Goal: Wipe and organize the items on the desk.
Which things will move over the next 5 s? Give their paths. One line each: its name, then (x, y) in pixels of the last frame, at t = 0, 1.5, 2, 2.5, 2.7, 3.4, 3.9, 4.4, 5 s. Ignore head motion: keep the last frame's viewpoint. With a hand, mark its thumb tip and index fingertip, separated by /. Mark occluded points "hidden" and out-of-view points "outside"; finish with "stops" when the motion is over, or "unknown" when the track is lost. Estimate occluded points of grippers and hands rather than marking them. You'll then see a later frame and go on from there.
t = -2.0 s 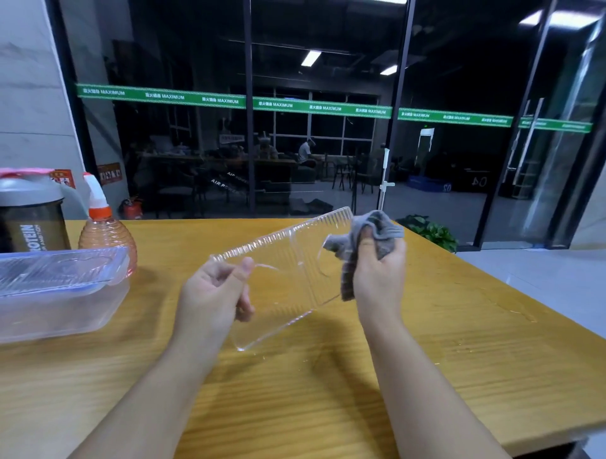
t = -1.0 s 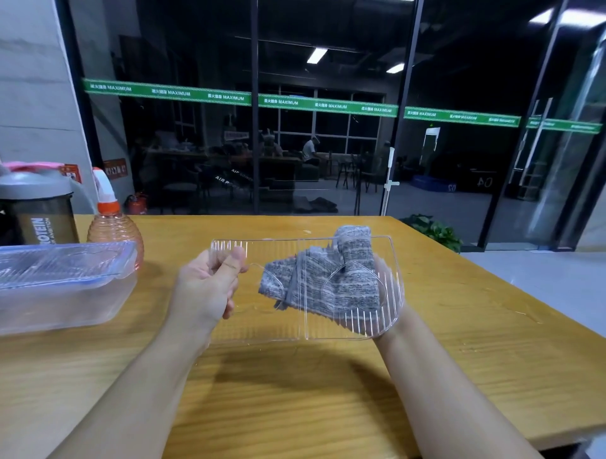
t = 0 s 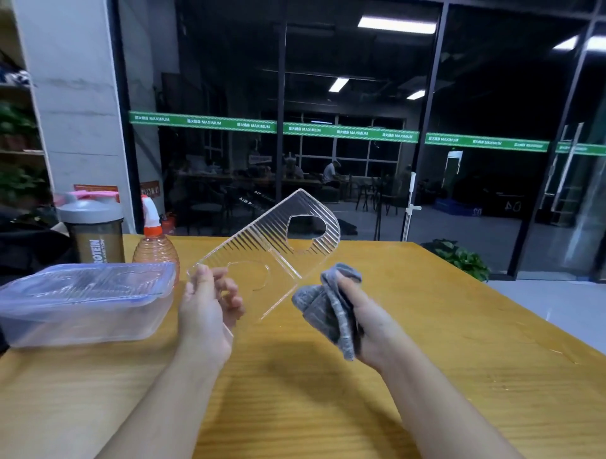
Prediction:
clear ribbed plastic tray with heart cutouts: (270, 254) (206, 289) (190, 300) (90, 266) (77, 270) (83, 283) stops
gray striped cloth: (329, 308) (253, 303) (241, 287) (252, 289) (244, 287) (251, 290) (244, 310) (251, 313) (274, 303)
left hand: (202, 261)/(225, 268) (125, 305)/(139, 294) (166, 330)/(215, 286) (124, 293)/(129, 250) (110, 289)/(112, 256) (110, 293)/(106, 265) (244, 316)/(244, 251) (236, 280)/(245, 272) (259, 289)/(270, 282)
right hand: (328, 273)/(314, 283) (240, 282)/(243, 283) (223, 269)/(221, 271) (239, 264)/(240, 272) (232, 262)/(232, 270) (238, 261)/(242, 272) (236, 261)/(237, 293) (267, 291)/(259, 304) (290, 268)/(275, 276)

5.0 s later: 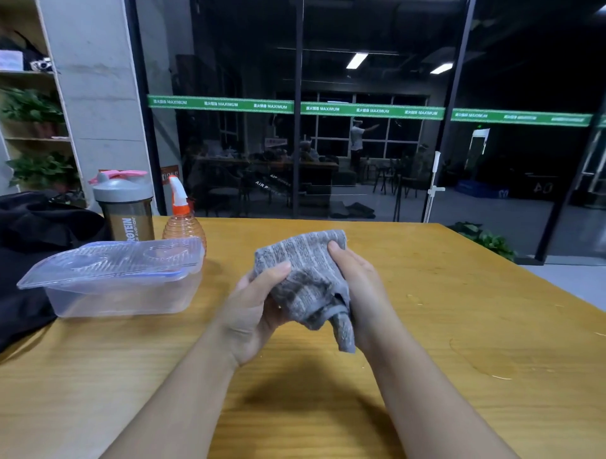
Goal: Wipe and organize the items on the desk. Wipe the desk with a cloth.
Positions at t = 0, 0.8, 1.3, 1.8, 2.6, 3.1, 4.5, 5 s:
gray striped cloth: (308, 279) (386, 320) (443, 407) (297, 440) (257, 325) (251, 290) (307, 281) (321, 300)
left hand: (294, 264)/(302, 259) (319, 274)/(315, 271) (223, 310)/(229, 310) (179, 310)/(178, 304) (181, 306)/(180, 304) (172, 325)/(174, 306) (221, 328)/(221, 309) (238, 332)/(236, 312)
right hand: (323, 244)/(308, 252) (404, 284)/(361, 271) (431, 423)/(441, 437) outside (198, 330)/(219, 302) (211, 292)/(222, 275) (289, 280)/(287, 268) (298, 301)/(287, 290)

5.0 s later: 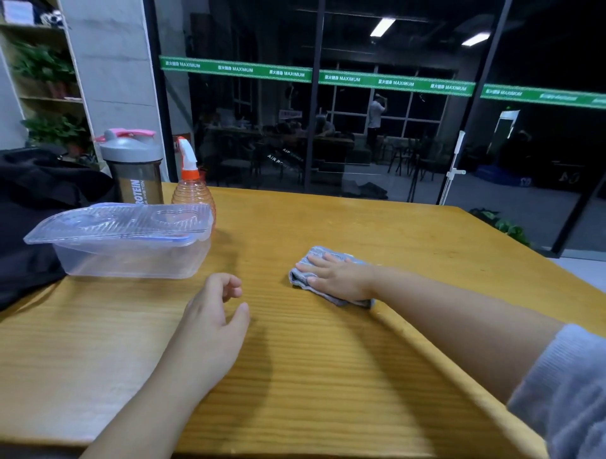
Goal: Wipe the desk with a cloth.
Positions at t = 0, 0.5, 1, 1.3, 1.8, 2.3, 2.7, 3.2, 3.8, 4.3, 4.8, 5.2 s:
gray striped cloth: (330, 276) (375, 360) (361, 291) (349, 265) (348, 272) (360, 319) (373, 304) (385, 268) (469, 279) (428, 271) (365, 271) (384, 279)
left hand: (244, 302)/(243, 282) (302, 301)/(297, 274) (300, 303)/(302, 282) (305, 310)/(303, 286) (312, 304)/(323, 294) (326, 319)/(341, 315) (329, 320)/(344, 313) (330, 328)/(345, 319) (332, 331)/(348, 323) (326, 326)/(343, 314) (328, 318)/(344, 313) (322, 322)/(343, 314)
right hand: (308, 276)/(296, 263) (354, 388)/(320, 354) (340, 299)/(324, 281) (331, 251)/(333, 240) (324, 273)/(322, 257) (329, 339)/(313, 303) (353, 315)/(337, 290) (369, 263)/(368, 251) (439, 268)/(444, 261) (404, 263)/(410, 253) (346, 273)/(342, 258) (352, 263)/(381, 282)

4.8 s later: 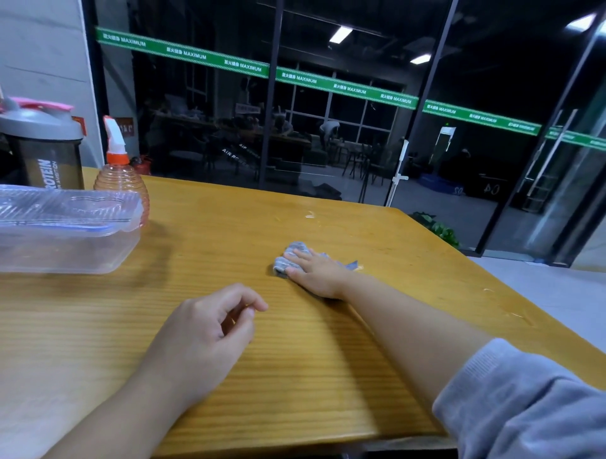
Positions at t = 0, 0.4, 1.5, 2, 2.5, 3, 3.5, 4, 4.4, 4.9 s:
gray striped cloth: (305, 265) (317, 271) (488, 343) (444, 332) (417, 327) (410, 321) (400, 301) (413, 289) (388, 275) (359, 270)
left hand: (255, 309)/(271, 304) (251, 314)/(270, 305) (347, 356)/(347, 339) (342, 356)/(346, 337) (346, 358)/(346, 339) (345, 359)/(346, 340) (347, 355)/(348, 333) (344, 344)/(345, 308) (327, 351)/(332, 322) (331, 352)/(333, 326)
right hand: (286, 267)/(284, 253) (286, 255)/(315, 275) (467, 310)/(463, 304) (426, 299)/(417, 295) (399, 304)/(390, 294) (384, 314)/(395, 290) (380, 292)/(386, 287) (407, 292)/(404, 289) (391, 265)/(384, 275) (356, 260)/(355, 263)

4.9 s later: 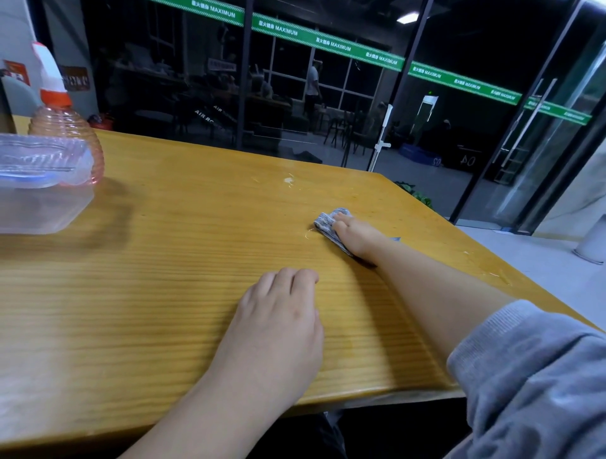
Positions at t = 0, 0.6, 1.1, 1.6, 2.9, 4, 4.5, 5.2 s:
gray striped cloth: (342, 232) (317, 233) (317, 252) (343, 286) (359, 280) (539, 292) (496, 266) (460, 253)
left hand: (313, 313)/(315, 287) (310, 319)/(312, 289) (310, 315)/(310, 291) (309, 308)/(313, 279) (319, 317)/(324, 290) (335, 313)/(338, 285) (339, 313)/(334, 283) (340, 315)/(333, 290)
right hand: (339, 222)/(338, 226) (300, 209)/(297, 215) (302, 242)/(288, 234) (323, 295)/(309, 264) (340, 275)/(330, 251) (565, 270)/(535, 282) (507, 251)/(499, 270) (462, 243)/(460, 255)

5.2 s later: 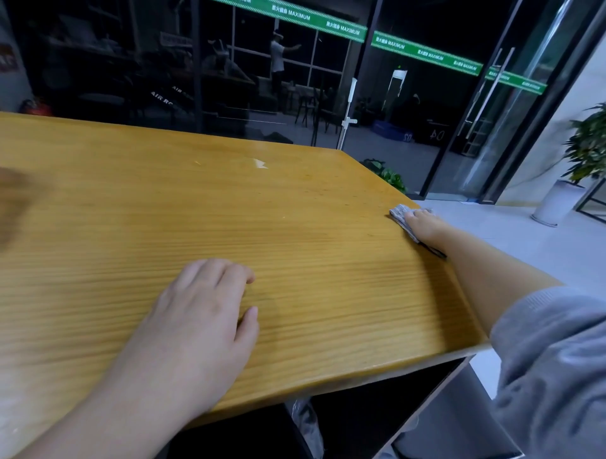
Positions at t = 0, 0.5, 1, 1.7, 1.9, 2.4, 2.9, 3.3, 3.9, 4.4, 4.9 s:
gray striped cloth: (413, 226) (383, 223) (350, 222) (339, 245) (367, 241) (401, 221) (390, 206) (379, 196) (354, 208) (382, 216) (392, 203)
left hand: (259, 305)/(258, 278) (257, 310)/(254, 286) (259, 307)/(257, 280) (274, 276)/(276, 232) (271, 270)/(272, 231) (255, 237)/(258, 206) (250, 220)/(264, 205) (242, 214)/(262, 203) (254, 225)/(260, 215) (284, 215)/(274, 202) (289, 198)/(272, 204)
right hand: (414, 215)/(413, 228) (377, 210)/(379, 222) (330, 212)/(337, 213) (322, 242)/(319, 221) (350, 233)/(351, 217) (388, 210)/(394, 213) (377, 196)/(389, 200) (365, 187)/(376, 192) (340, 203)/(342, 192) (371, 208)/(372, 199) (385, 191)/(386, 189)

